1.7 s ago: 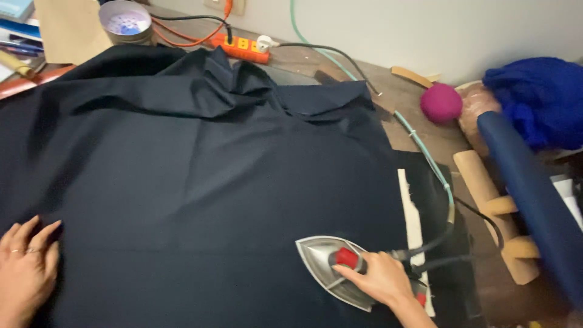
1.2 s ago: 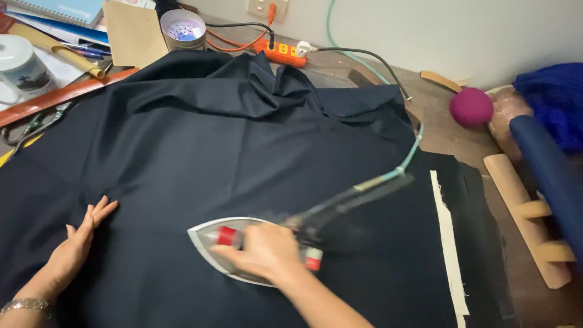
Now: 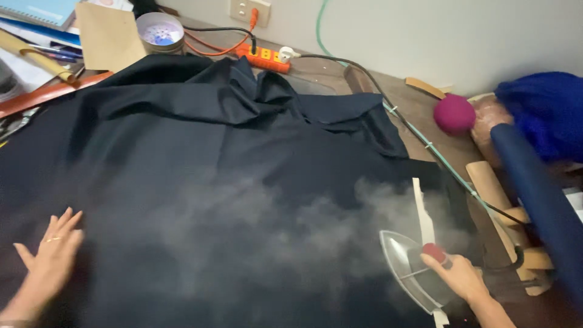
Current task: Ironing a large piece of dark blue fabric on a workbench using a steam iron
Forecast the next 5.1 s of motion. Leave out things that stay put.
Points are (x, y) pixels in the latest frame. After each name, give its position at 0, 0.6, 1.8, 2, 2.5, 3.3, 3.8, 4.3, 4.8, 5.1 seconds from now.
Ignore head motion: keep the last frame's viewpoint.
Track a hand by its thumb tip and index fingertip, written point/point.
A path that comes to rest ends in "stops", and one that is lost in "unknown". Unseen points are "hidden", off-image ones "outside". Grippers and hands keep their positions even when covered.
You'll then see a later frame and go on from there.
steam iron: (421, 272) (287, 267) (400, 235) (436, 237) (375, 220) (205, 210) (221, 166) (270, 199) (412, 211) (420, 224)
left hand: (77, 235)/(82, 215) (62, 264)/(55, 237) (49, 265)/(46, 240) (85, 247)/(71, 225) (160, 215)/(158, 188) (109, 201)/(114, 179) stops
right hand: (420, 259)/(434, 279) (269, 263)/(288, 253) (399, 212)/(419, 228) (441, 217)/(451, 242) (374, 204)/(385, 219) (186, 209)/(224, 199) (201, 143)/(234, 149) (255, 178)/(285, 188) (417, 185)/(432, 211) (425, 198)/(445, 222)

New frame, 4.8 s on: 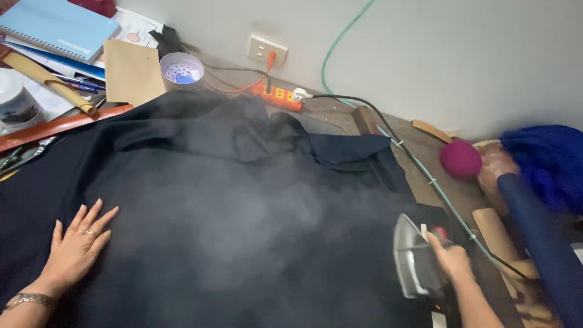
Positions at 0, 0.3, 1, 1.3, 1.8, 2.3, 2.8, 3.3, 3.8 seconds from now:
steam iron: (419, 260) (428, 276) (304, 243) (231, 239) (261, 289) (405, 295) (436, 277) (324, 294) (174, 292)
left hand: (110, 234)/(117, 209) (111, 234)/(119, 210) (115, 252)/(123, 226) (112, 247)/(122, 225) (109, 248)/(118, 224) (119, 245)/(120, 221) (241, 289)/(242, 257) (119, 303)/(110, 269) (84, 302)/(89, 271)
right hand: (425, 234)/(440, 261) (433, 248)/(454, 277) (292, 217)/(313, 235) (206, 213)/(240, 217) (244, 274)/(272, 282) (402, 272)/(414, 290) (437, 249)/(458, 274) (316, 263)/(334, 284) (135, 275)/(193, 266)

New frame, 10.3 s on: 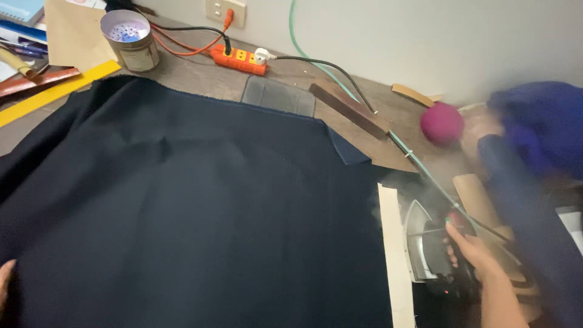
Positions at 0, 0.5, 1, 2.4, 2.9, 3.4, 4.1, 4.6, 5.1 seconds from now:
steam iron: (435, 248) (401, 301) (334, 307) (385, 294) (342, 279) (185, 260) (253, 245) (396, 248) (325, 228)
right hand: (446, 223)/(444, 245) (400, 290)/(408, 298) (323, 299)/(341, 307) (387, 282)/(398, 295) (335, 273)/(348, 276) (161, 258)/(197, 250) (237, 236)/(256, 230) (397, 221)/(407, 245) (316, 211)/(331, 225)

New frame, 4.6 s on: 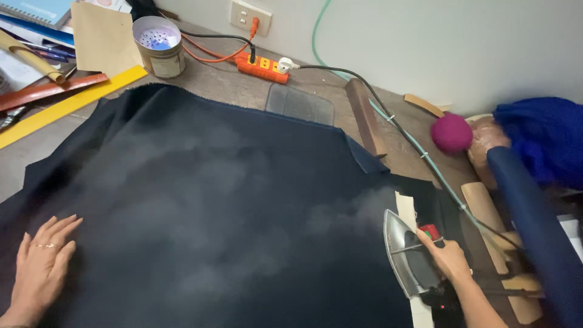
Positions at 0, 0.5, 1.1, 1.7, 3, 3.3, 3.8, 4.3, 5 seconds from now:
steam iron: (416, 257) (354, 240) (190, 233) (325, 223) (322, 232) (239, 227) (232, 263) (402, 242) (369, 270)
left hand: (71, 246)/(81, 223) (118, 230)/(124, 207) (88, 215)/(105, 193) (110, 228)/(119, 204) (109, 244)/(114, 218) (96, 242)/(105, 216) (89, 242)/(97, 214) (102, 244)/(108, 217) (149, 263)/(145, 228)
right hand: (419, 232)/(427, 254) (346, 224)/(358, 236) (153, 229)/(198, 222) (314, 201)/(329, 215) (312, 207)/(325, 226) (217, 206)/(250, 217) (202, 258)/(239, 263) (400, 213)/(418, 232) (364, 243)/(383, 268)

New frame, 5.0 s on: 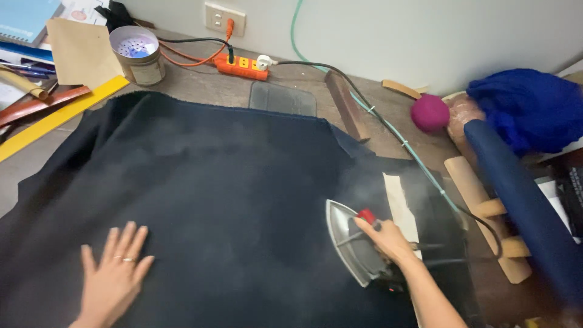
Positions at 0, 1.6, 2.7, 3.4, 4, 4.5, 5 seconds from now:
steam iron: (363, 244) (394, 215) (428, 186) stops
large dark blue fabric: (200, 220) (200, 220) (209, 220) (210, 246) (214, 244) (217, 243) (196, 238)
left hand: (151, 263)/(144, 229) (84, 263)/(82, 235) (41, 263)/(65, 251) (36, 277)/(28, 290) unknown
right hand: (356, 220)/(376, 241) (401, 207)/(409, 207) (391, 271)/(401, 268) (409, 275)/(406, 274) unknown

